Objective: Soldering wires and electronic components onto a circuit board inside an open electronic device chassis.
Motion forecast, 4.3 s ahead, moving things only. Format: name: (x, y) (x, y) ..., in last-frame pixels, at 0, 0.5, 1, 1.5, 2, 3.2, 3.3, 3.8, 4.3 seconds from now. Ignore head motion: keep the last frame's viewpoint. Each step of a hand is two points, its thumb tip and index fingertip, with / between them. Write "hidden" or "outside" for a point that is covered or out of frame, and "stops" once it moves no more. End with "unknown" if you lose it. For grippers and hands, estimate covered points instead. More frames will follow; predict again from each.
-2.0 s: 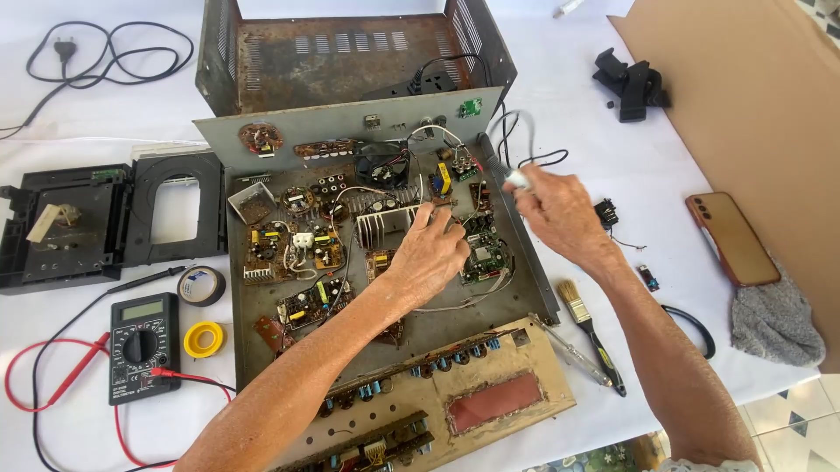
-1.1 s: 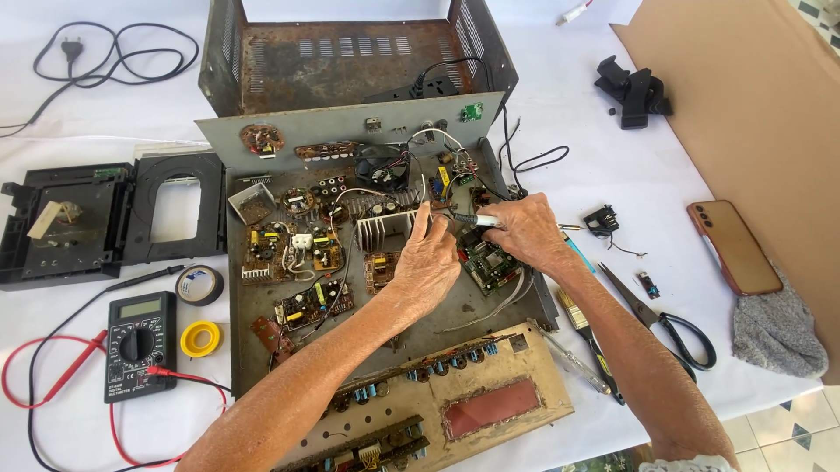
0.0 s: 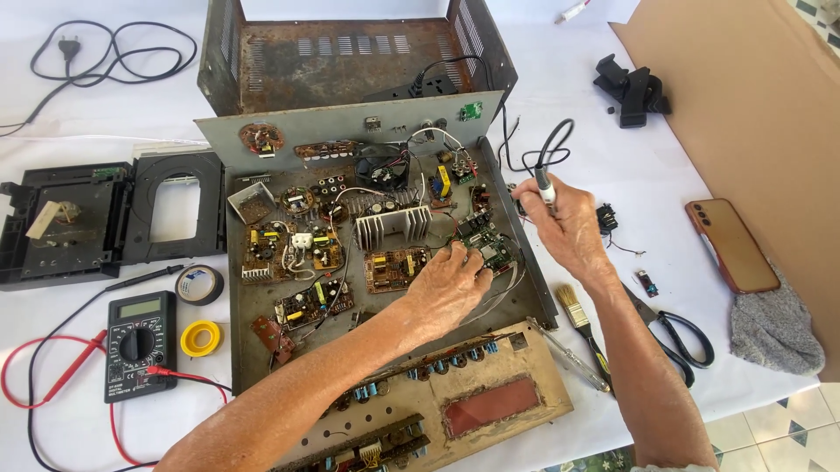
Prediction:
white and gray soldering iron: (546, 191) (487, 219) (515, 209) (630, 245) (572, 269) (487, 239) (474, 244) stops
left hand: (461, 298)/(480, 275) (455, 299)/(472, 276) (457, 300)/(475, 273) (465, 302)/(480, 275) (462, 293)/(458, 264) (379, 295)/(384, 261) stops
right hand: (526, 197)/(514, 196) (484, 225)/(481, 210) (502, 212)/(497, 206) (601, 218)/(578, 234) (552, 269)/(541, 257) (444, 247)/(441, 237) (435, 250)/(430, 240) stops

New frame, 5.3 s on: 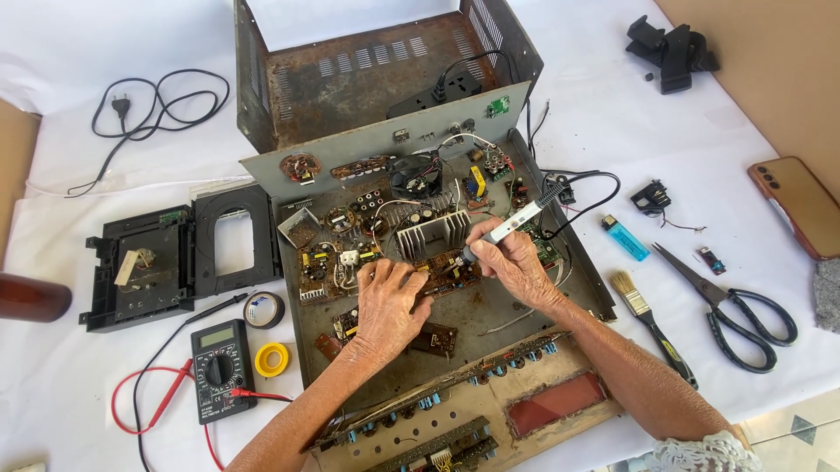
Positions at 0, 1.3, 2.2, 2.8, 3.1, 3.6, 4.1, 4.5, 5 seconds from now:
white and gray soldering iron: (508, 227) (510, 255) (508, 258) (502, 261) (501, 265) (501, 266) (503, 262) stops
right hand: (474, 241)/(467, 245) (466, 267)/(462, 252) (463, 276)/(463, 252) stops

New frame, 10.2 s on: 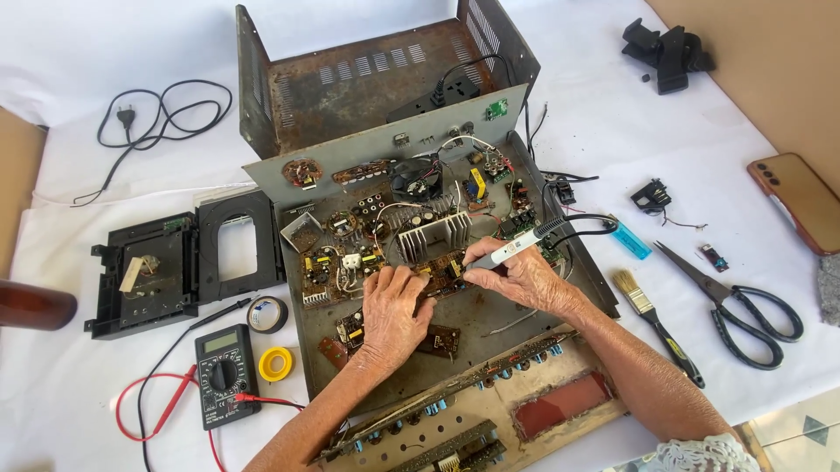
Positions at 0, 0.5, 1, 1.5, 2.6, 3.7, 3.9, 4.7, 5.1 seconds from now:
right hand: (468, 275)/(466, 257) (465, 284)/(464, 263) (465, 289)/(463, 265) (464, 291)/(462, 265) (458, 288)/(464, 271) (461, 293)/(463, 263) (460, 291)/(461, 263) (464, 295)/(461, 265) (462, 278)/(460, 265)

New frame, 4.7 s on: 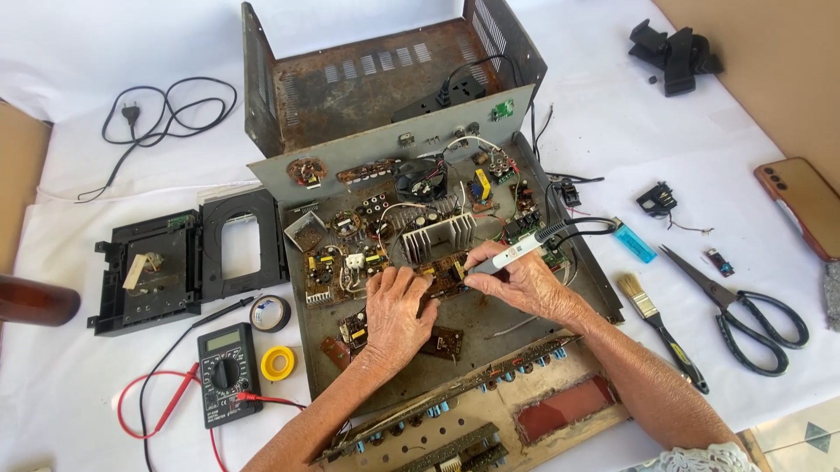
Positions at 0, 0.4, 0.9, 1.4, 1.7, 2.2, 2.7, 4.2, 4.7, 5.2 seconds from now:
white and gray soldering iron: (512, 253) (509, 252) (512, 247) (512, 249) (512, 246) (524, 244) (519, 247) (532, 239) (520, 246) (519, 247)
right hand: (466, 296)/(463, 266) (464, 279)/(462, 265) (467, 284)/(466, 262) (464, 291)/(463, 262) (459, 274)/(459, 257) (472, 271)/(470, 257) (475, 276)/(475, 257) (468, 261)/(469, 252) (472, 263)/(470, 248) (464, 262)/(479, 263)

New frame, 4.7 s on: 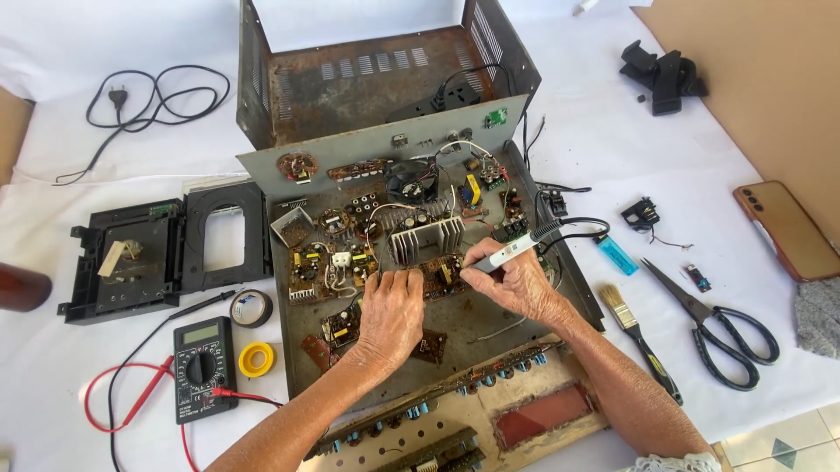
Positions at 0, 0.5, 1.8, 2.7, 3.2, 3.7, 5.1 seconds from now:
white and gray soldering iron: (508, 252) (507, 252) (526, 229) (522, 231) stops
right hand: (460, 266)/(458, 251) (452, 264)/(467, 266) (466, 260)/(468, 242) (468, 262)/(469, 245) (469, 262)/(471, 247) (472, 266)/(473, 252) (479, 259)/(480, 252)

